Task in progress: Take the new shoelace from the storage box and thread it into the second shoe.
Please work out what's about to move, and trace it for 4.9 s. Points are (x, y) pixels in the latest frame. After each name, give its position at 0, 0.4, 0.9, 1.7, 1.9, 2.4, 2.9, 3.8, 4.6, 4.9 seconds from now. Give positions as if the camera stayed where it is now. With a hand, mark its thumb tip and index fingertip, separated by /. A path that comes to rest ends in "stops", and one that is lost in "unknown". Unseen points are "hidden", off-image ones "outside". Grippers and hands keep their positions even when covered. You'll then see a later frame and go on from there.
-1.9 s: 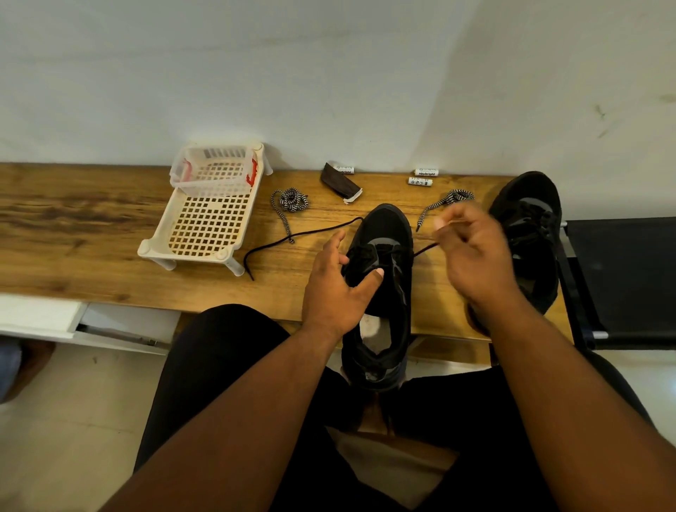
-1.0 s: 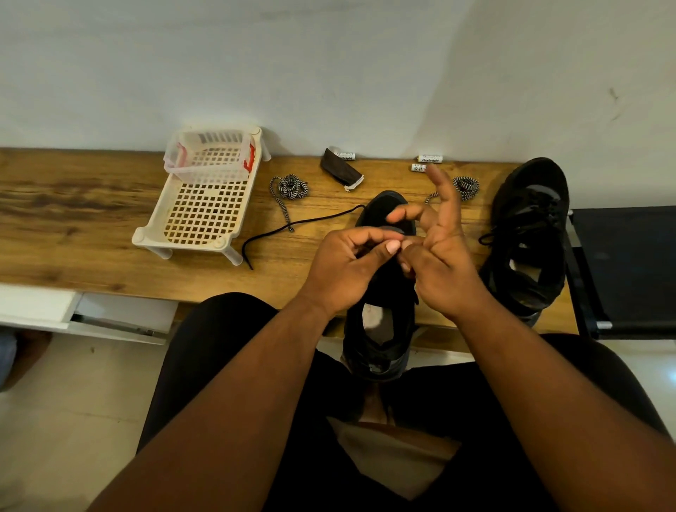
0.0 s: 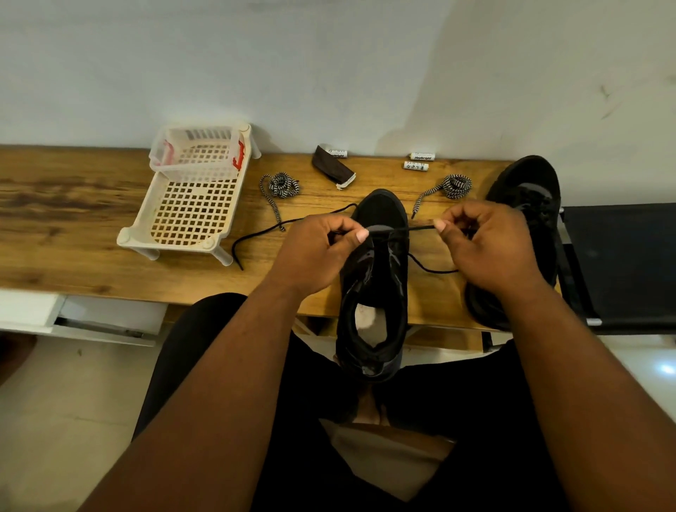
black shoelace: (407, 229) (380, 242) (373, 257) (363, 258) (359, 259) (335, 241) (342, 243) (339, 245) (349, 244) (358, 242)
left hand: (359, 231)/(361, 238) (383, 228)/(368, 254) (378, 274)/(366, 260) (348, 263)/(361, 261) (345, 261)/(357, 261) (304, 225)/(316, 225) (327, 213)/(339, 225) (342, 223)/(336, 243) (339, 223)/(340, 236) (348, 218)/(348, 234)
right hand: (438, 221)/(438, 224) (379, 240)/(364, 229) (380, 258)/(377, 259) (371, 263)/(368, 265) (367, 262)/(365, 264) (369, 270)/(408, 215) (374, 275)/(429, 205) (373, 265)/(418, 205) (379, 245)/(370, 246) (370, 246)/(369, 261)

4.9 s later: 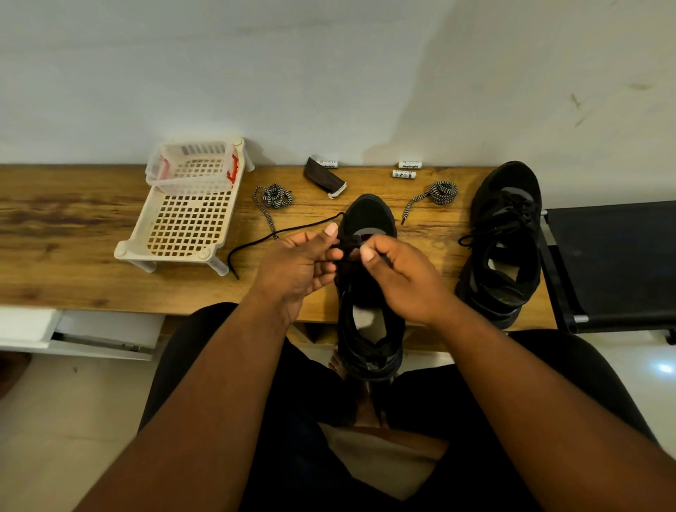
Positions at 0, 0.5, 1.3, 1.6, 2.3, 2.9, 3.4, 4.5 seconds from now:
black shoelace: (349, 247) (347, 243) (371, 260) (381, 264) (385, 268) (382, 252) (392, 252) (370, 252)
left hand: (339, 225)/(339, 240) (316, 218)/(313, 223) (368, 261)/(371, 259) (375, 267)/(379, 268) (384, 271)/(383, 269) (378, 284)/(342, 218) (370, 278)/(319, 213) (367, 250)/(372, 256)
right hand: (361, 250)/(360, 265) (375, 241)/(364, 242) (375, 278)/(385, 270) (389, 267)/(384, 274) (392, 265)/(386, 269) (441, 220)/(435, 223) (435, 200)/(423, 221) (377, 256)/(373, 254)

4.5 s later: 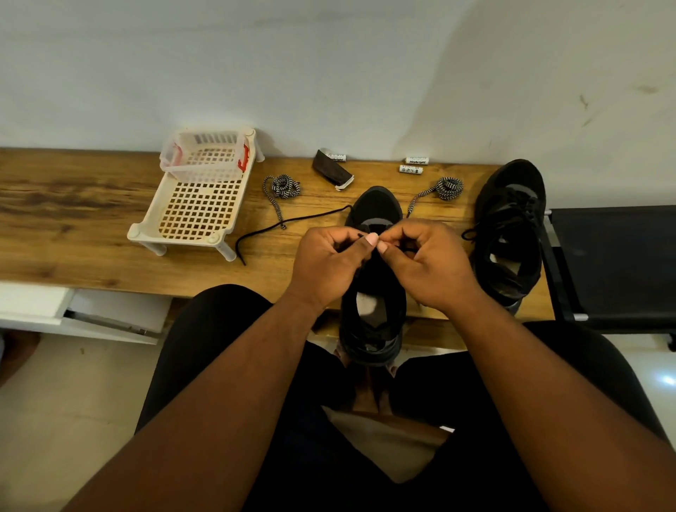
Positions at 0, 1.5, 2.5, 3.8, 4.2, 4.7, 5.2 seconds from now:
black shoelace: (375, 240) (358, 257) (349, 250) (352, 256) (310, 240) (334, 238) (332, 227)
left hand: (372, 237)/(376, 243) (349, 263)/(353, 260) (343, 253)/(348, 258) (352, 264)/(347, 274) (273, 218)/(268, 233) (316, 230)/(317, 207) (320, 211)/(318, 214)
right hand: (381, 244)/(377, 242) (367, 265)/(369, 269) (372, 279)/(385, 233) (373, 275)/(413, 208) (373, 276)/(415, 206) (367, 275)/(404, 203) (358, 275)/(398, 204)

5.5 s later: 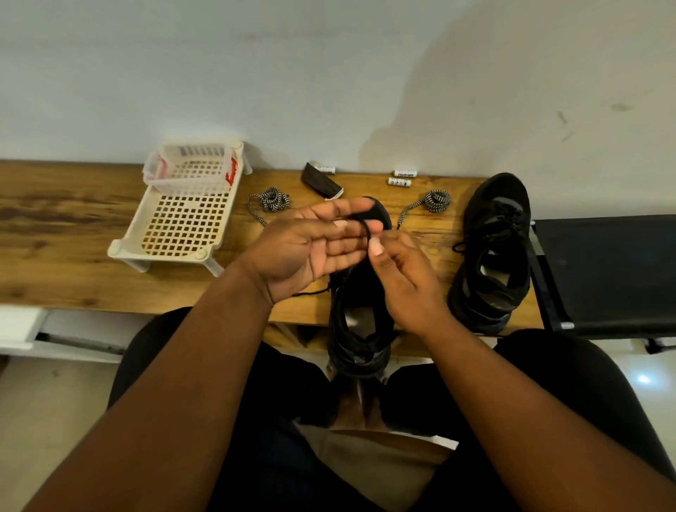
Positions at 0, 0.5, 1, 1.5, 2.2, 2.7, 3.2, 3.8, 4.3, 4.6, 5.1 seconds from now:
black shoelace: (364, 232) (336, 253) (383, 250) (368, 241) (372, 248) (374, 252) (374, 251) (375, 251) (378, 250) (375, 250) (390, 244)
left hand: (345, 225)/(369, 207) (324, 234)/(314, 221) (383, 248)/(385, 243) (355, 243)/(356, 242) (364, 248)/(368, 248) (367, 250)/(372, 248) (366, 247)/(372, 248) (365, 247)/(372, 247) (371, 247)/(373, 243) (363, 250)/(372, 246) (367, 252)/(364, 222)
right hand: (372, 244)/(357, 252) (387, 249)/(390, 272) (377, 250)/(371, 248) (396, 233)/(386, 232) (375, 252)/(382, 245) (386, 253)/(384, 242) (385, 254)/(381, 244) (383, 255)/(379, 244) (385, 251)/(383, 242) (382, 248)/(380, 246) (411, 232)/(405, 234)

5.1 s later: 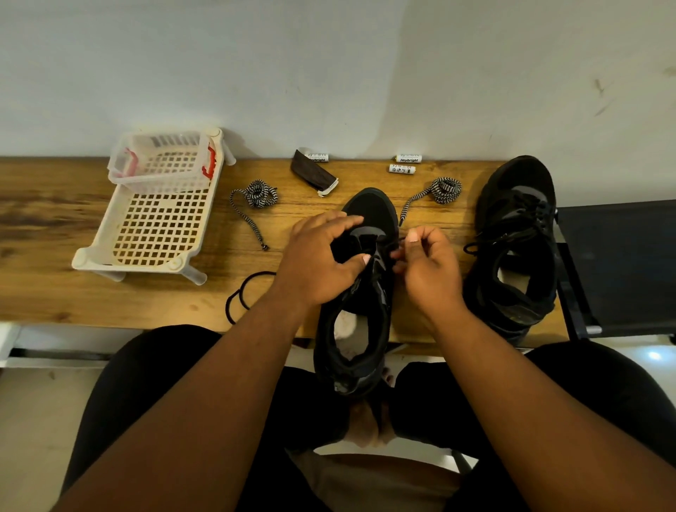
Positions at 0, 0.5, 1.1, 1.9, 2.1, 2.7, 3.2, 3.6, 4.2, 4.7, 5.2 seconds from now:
black shoelace: (391, 246) (379, 254) (395, 235) (417, 216) (407, 252) (408, 289) (380, 244) (379, 254) (361, 261) (353, 265) (352, 265)
left hand: (365, 256)/(361, 220) (375, 289)/(358, 226) (375, 290)/(354, 229) (372, 284)/(354, 227) (361, 235)/(356, 208) (412, 264)/(417, 236) (369, 226)/(364, 249) (362, 243)/(348, 255) (341, 253)/(337, 261) (343, 254)/(344, 256) (346, 256)/(350, 258)
right hand: (416, 231)/(408, 235) (391, 260)/(399, 272) (409, 219)/(405, 242) (450, 189)/(447, 176) (431, 204)/(442, 160) (439, 225)/(444, 149) (373, 247)/(370, 245) (402, 251)/(401, 244) (367, 257)/(364, 260) (362, 264)/(361, 270) (357, 264)/(360, 261)

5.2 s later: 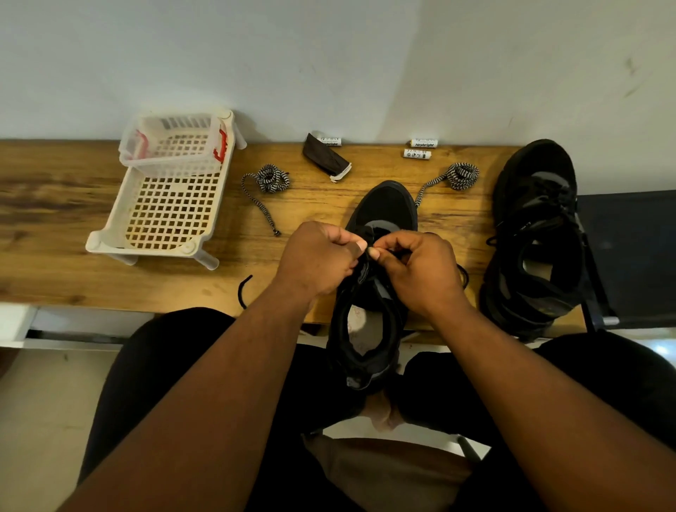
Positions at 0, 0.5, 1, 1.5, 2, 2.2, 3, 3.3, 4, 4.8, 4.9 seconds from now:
black shoelace: (368, 251) (369, 252) (346, 256) (332, 224) (350, 220) (348, 221) (337, 245) (332, 232) (388, 222) (384, 235) (382, 236)
left hand: (361, 241)/(365, 244) (362, 244)/(366, 248) (320, 192)/(329, 201) (298, 161)/(308, 183) (328, 187)/(339, 212) (325, 169)/(343, 193) (336, 215)/(346, 227) (290, 208)/(298, 228) (375, 214)/(374, 214) (380, 222)/(390, 222) (378, 229)/(380, 236)
right hand: (372, 250)/(375, 247) (380, 253)/(378, 236) (374, 272)/(437, 198) (372, 273)/(439, 203) (373, 273)/(440, 204) (371, 271)/(439, 204) (334, 263)/(340, 276) (421, 208)/(403, 214) (409, 216)/(403, 215) (386, 232)/(378, 223) (388, 233)/(388, 219)

